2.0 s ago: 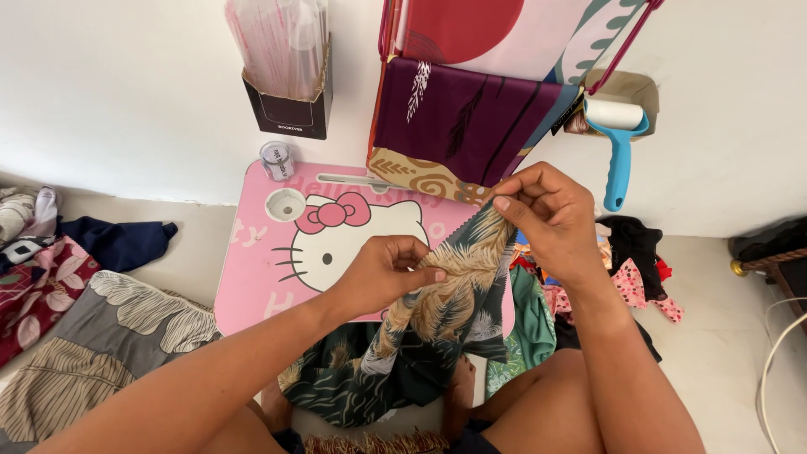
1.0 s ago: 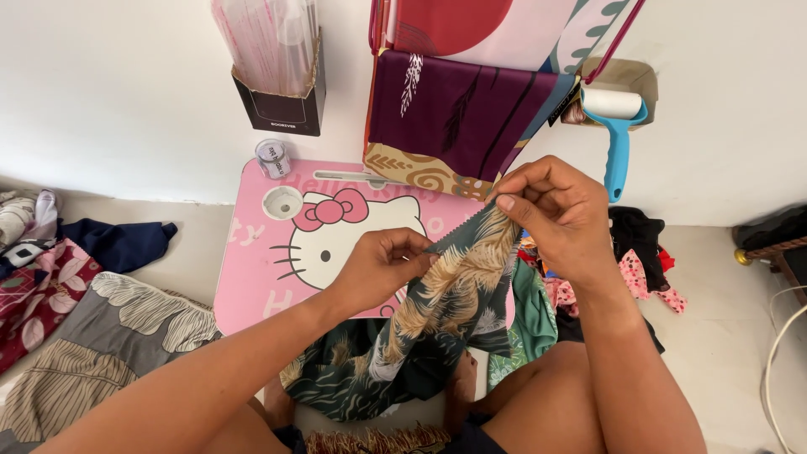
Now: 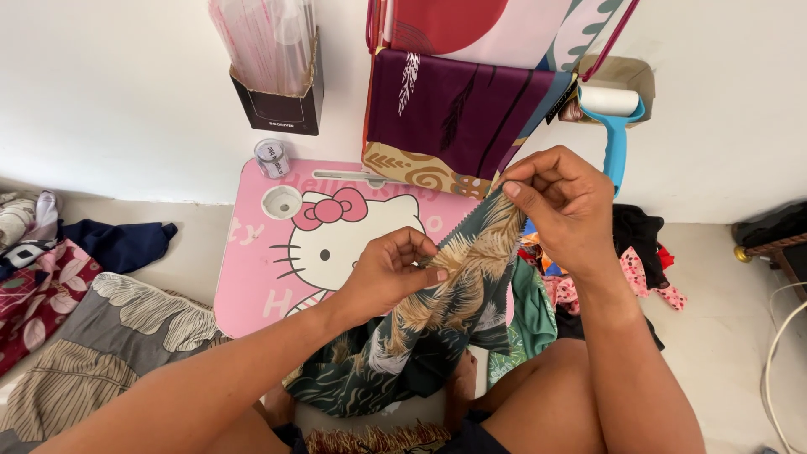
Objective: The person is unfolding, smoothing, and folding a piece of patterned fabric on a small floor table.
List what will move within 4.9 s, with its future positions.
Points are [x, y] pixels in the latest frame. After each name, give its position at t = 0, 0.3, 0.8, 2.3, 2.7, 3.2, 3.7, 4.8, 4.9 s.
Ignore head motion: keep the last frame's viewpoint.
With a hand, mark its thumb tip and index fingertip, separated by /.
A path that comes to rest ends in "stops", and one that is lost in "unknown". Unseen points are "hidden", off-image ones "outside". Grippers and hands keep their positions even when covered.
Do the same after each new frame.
dark green feather-patterned fabric: [426, 315] [426, 317] [425, 317] [400, 322] [401, 320] [416, 310] stops
left hand: [442, 275]/[435, 254] [438, 268]/[427, 249] [437, 268]/[433, 251] [414, 246]/[423, 246] [415, 244]/[425, 247] [429, 256]/[433, 253] [423, 256]/[421, 235] [425, 275]/[427, 273] [424, 274]/[427, 272]
right hand: [510, 186]/[514, 180] [509, 185]/[514, 179] [509, 184]/[512, 177] [445, 245]/[439, 237] [449, 236]/[440, 238] [502, 179]/[495, 178] [517, 173]/[512, 175] [508, 176]/[501, 175] [508, 176]/[501, 175]

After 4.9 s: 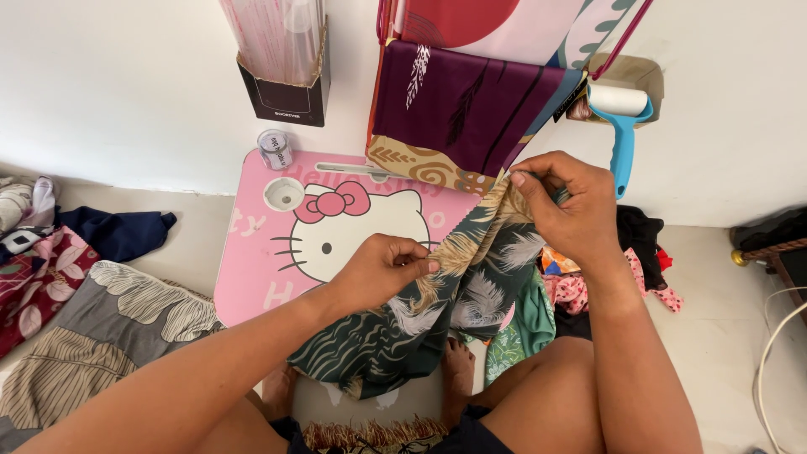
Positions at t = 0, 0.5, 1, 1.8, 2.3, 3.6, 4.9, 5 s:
dark green feather-patterned fabric: [422, 305] [420, 306] [401, 319] [413, 303] [414, 303] [440, 295] [425, 292] [424, 288]
left hand: [430, 269]/[433, 268] [424, 260]/[428, 259] [422, 257]/[428, 257] [426, 258]/[428, 247] [423, 252]/[429, 254] [417, 274]/[411, 281] [389, 245]/[386, 245] [385, 237]/[384, 236]
right hand: [519, 174]/[512, 172] [521, 184]/[512, 180] [440, 246]/[433, 244] [502, 223]/[494, 224] [503, 220]/[496, 220] [631, 190]/[639, 184] [583, 199]/[585, 189] [577, 198]/[578, 190]

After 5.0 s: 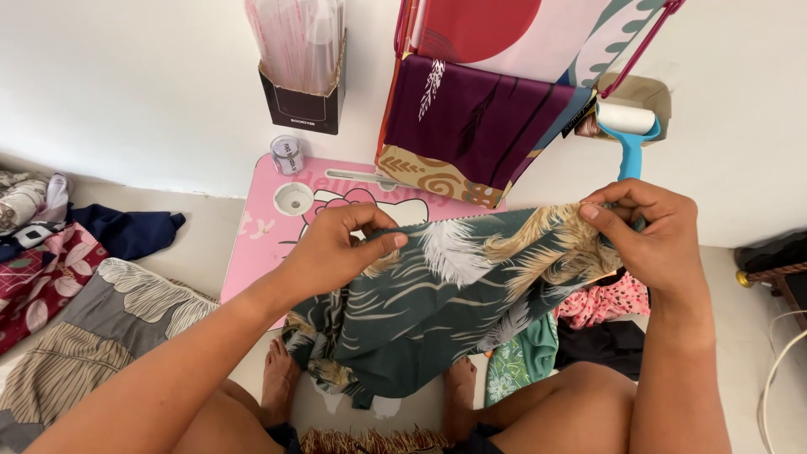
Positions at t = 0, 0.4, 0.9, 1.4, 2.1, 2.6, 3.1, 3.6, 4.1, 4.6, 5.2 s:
dark green feather-patterned fabric: [435, 296] [430, 291] [405, 316] [407, 318] [411, 315] [457, 329] [448, 315] [452, 304] [456, 297] [451, 293] [445, 294]
left hand: [399, 244]/[397, 243] [405, 240]/[406, 240] [435, 256]/[438, 255] [438, 260]/[442, 258] [431, 260]/[439, 272] [436, 335]/[446, 332] [401, 250]/[403, 249] [417, 265]/[425, 264] [423, 267]/[419, 274] [418, 250]/[426, 247] [411, 250]/[403, 250]
right hand: [589, 212]/[590, 205] [555, 209]/[555, 188] [449, 260]/[439, 241] [451, 265]/[445, 247] [484, 251]/[485, 246] [571, 286]/[581, 277] [568, 271]/[575, 262] [567, 220]/[574, 215] [573, 214]/[582, 208] [580, 223]/[587, 216] [578, 227]/[587, 220]

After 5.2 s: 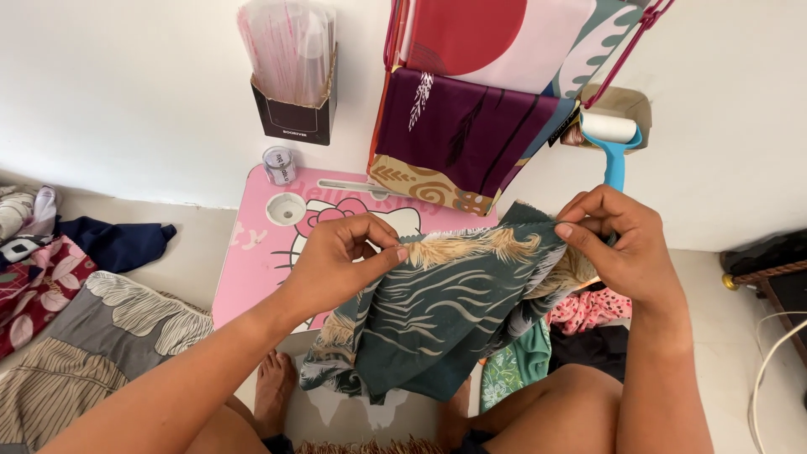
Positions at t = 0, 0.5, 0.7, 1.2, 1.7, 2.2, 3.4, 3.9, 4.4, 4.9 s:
dark green feather-patterned fabric: [435, 300] [435, 299] [429, 299] [414, 322] [412, 322] [417, 317] [456, 293] [491, 295] [495, 284] [491, 298]
left hand: [401, 257]/[393, 257] [399, 259]/[407, 250] [399, 254]/[403, 250] [425, 265]/[429, 261] [420, 256]/[424, 254] [425, 286]/[441, 283] [408, 261]/[406, 254] [405, 290]/[414, 277] [377, 280]/[385, 274] [346, 340]/[353, 338]
right hand: [563, 233]/[571, 226] [557, 231]/[560, 226] [549, 231]/[553, 227] [443, 270]/[429, 242] [444, 252]/[438, 261] [475, 244]/[474, 259] [567, 225]/[562, 224] [641, 225]/[630, 225] [663, 206]/[654, 206] [611, 192]/[602, 190]

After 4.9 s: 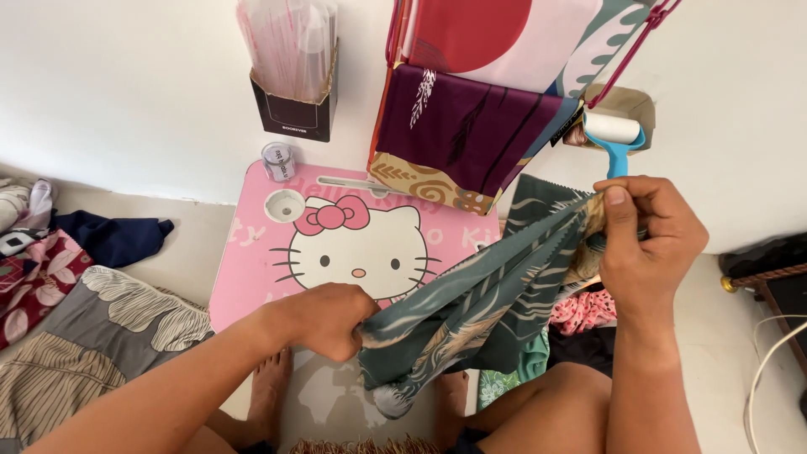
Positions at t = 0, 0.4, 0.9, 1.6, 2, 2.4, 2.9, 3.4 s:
dark green feather-patterned fabric: [492, 296] [458, 313] [440, 310] [449, 302] stops
left hand: [344, 337]/[351, 335] [438, 308]/[431, 274] [437, 259]/[439, 222] [450, 273]/[438, 245] [453, 277]/[444, 260] [454, 266]/[440, 258] [447, 262]/[439, 253] [432, 275]/[433, 265]
right hand: [614, 191]/[605, 189] [514, 206]/[500, 209] [469, 218]/[461, 227] [493, 208]/[479, 214] [496, 208]/[483, 213] [495, 208]/[483, 213] [486, 212]/[476, 221] [496, 213]/[487, 219]

